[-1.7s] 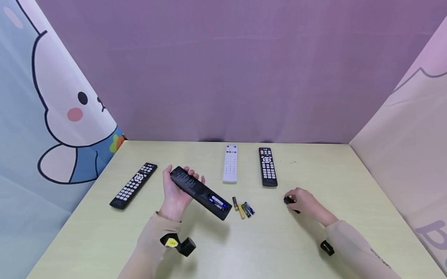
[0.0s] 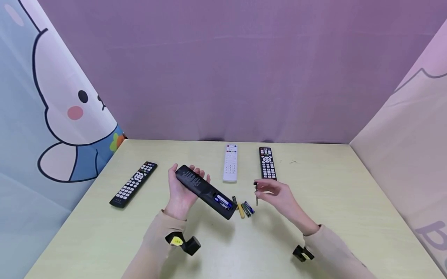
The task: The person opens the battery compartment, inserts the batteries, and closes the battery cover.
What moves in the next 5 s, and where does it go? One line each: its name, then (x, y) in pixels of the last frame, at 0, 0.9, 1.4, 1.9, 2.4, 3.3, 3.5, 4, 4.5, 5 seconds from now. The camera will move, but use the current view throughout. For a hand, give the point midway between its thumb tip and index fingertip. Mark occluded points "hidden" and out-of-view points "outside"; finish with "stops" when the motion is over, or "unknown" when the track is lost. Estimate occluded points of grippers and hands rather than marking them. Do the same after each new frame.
black remote with dark buttons: (206, 191) (209, 191) (210, 191) (211, 191) (212, 191) (212, 191) (213, 190) (211, 189) (215, 185) (216, 180)
black battery cover: (256, 194) (240, 193) (235, 195) (232, 198) (231, 202) (230, 206) (230, 206) (228, 203) (232, 200) hidden
left hand: (182, 165) (186, 164) (188, 164) (189, 163) (191, 162) (190, 162) (191, 162) (188, 161) (199, 156) (208, 166)
right hand: (255, 188) (238, 192) (232, 195) (227, 197) (223, 200) (222, 207) (222, 207) (223, 205) (228, 202) (232, 198)

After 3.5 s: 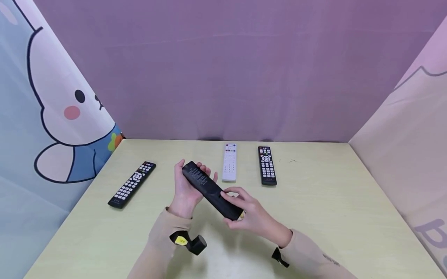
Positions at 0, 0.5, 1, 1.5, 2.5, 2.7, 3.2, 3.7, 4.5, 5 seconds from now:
black remote with dark buttons: (212, 191) (210, 190) (214, 185) (215, 180) (182, 175) (173, 180) (167, 183) (162, 182) stops
left hand: (189, 162) (187, 161) (198, 156) (207, 166) (185, 160) (179, 166) (174, 172) (167, 178) (167, 179) (173, 168)
right hand: (222, 207) (222, 206) (227, 203) (231, 198) (254, 203) (259, 202) (269, 201) stops

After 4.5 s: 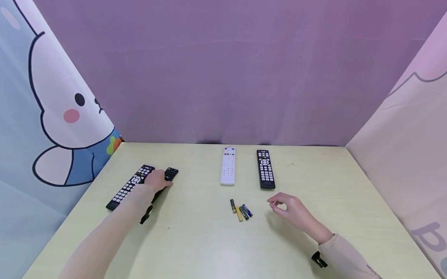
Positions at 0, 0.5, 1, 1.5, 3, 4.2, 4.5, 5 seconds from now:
white remote: (228, 166) (228, 166) (228, 166) (228, 166) (224, 163) (216, 174) (217, 179) (220, 184)
white battery cover: hidden hidden hidden hidden hidden (235, 183) (238, 187) (241, 193)
left hand: (166, 182) (172, 171) (198, 161) (224, 167) (224, 172) (231, 183) (234, 188) (234, 190)

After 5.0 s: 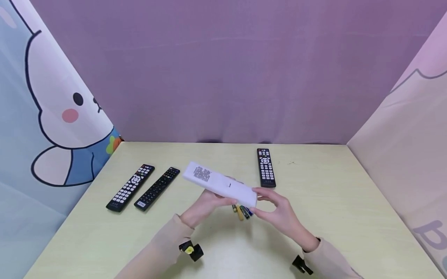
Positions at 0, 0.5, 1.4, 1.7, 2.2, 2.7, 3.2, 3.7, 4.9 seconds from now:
white remote: (220, 184) (220, 184) (219, 189) (222, 190) (223, 193) (223, 197) (222, 197) (222, 197) (211, 194)
white battery cover: (242, 193) (240, 193) (238, 200) (241, 202) (241, 207) (238, 212) (241, 211) (242, 207) (268, 193)
left hand: (235, 190) (210, 164) (194, 162) (198, 163) (203, 164) (211, 167) (207, 167) (204, 166) (187, 165)
right hand: (252, 200) (252, 203) (246, 209) (241, 207) (233, 208) (230, 215) (232, 212) (238, 206) (267, 188)

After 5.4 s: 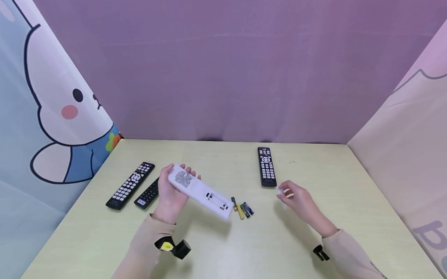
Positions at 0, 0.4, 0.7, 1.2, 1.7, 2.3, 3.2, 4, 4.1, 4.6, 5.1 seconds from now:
white remote: (200, 192) (195, 191) (194, 192) (194, 192) (194, 192) (195, 194) (197, 194) (200, 194) (201, 194) (206, 194) (210, 195)
white battery cover: (281, 193) (289, 200) (290, 201) (290, 201) (293, 205) (296, 209) stops
blue and silver battery: (249, 208) (249, 208) (249, 208) (249, 208) (249, 208) (249, 208) (249, 208) (245, 198) (245, 199) (241, 202) (240, 201)
left hand: (177, 165) (172, 165) (170, 165) (169, 165) (170, 166) (171, 167) (172, 167) (177, 166) (178, 166) (183, 165) (187, 165)
right hand: (278, 193) (286, 200) (287, 201) (286, 204) (268, 199) (249, 204) (247, 208) (245, 197) (244, 198) (240, 202) (238, 201)

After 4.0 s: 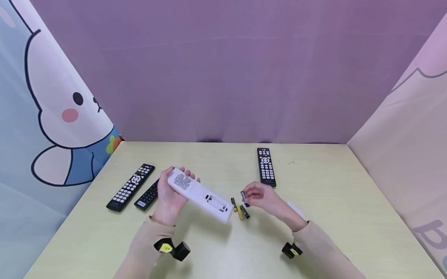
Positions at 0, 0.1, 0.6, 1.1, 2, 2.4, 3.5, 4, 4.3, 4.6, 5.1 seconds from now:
white remote: (200, 195) (200, 195) (205, 195) (210, 195) (215, 198) (215, 198) (214, 193) (213, 193) (213, 194) (211, 193) (205, 193)
blue and silver battery: (244, 198) (244, 199) (240, 203) (239, 202) (235, 203) (234, 204) (230, 207) (231, 207) (231, 207) (229, 206) (221, 203)
left hand: (176, 167) (177, 167) (182, 167) (186, 167) (193, 169) (194, 168) (193, 164) (191, 163) (191, 164) (189, 164) (181, 164)
right hand: (244, 197) (243, 198) (239, 202) (237, 201) (234, 200) (231, 203) (225, 212) (227, 213) (226, 214) (227, 213) (241, 201)

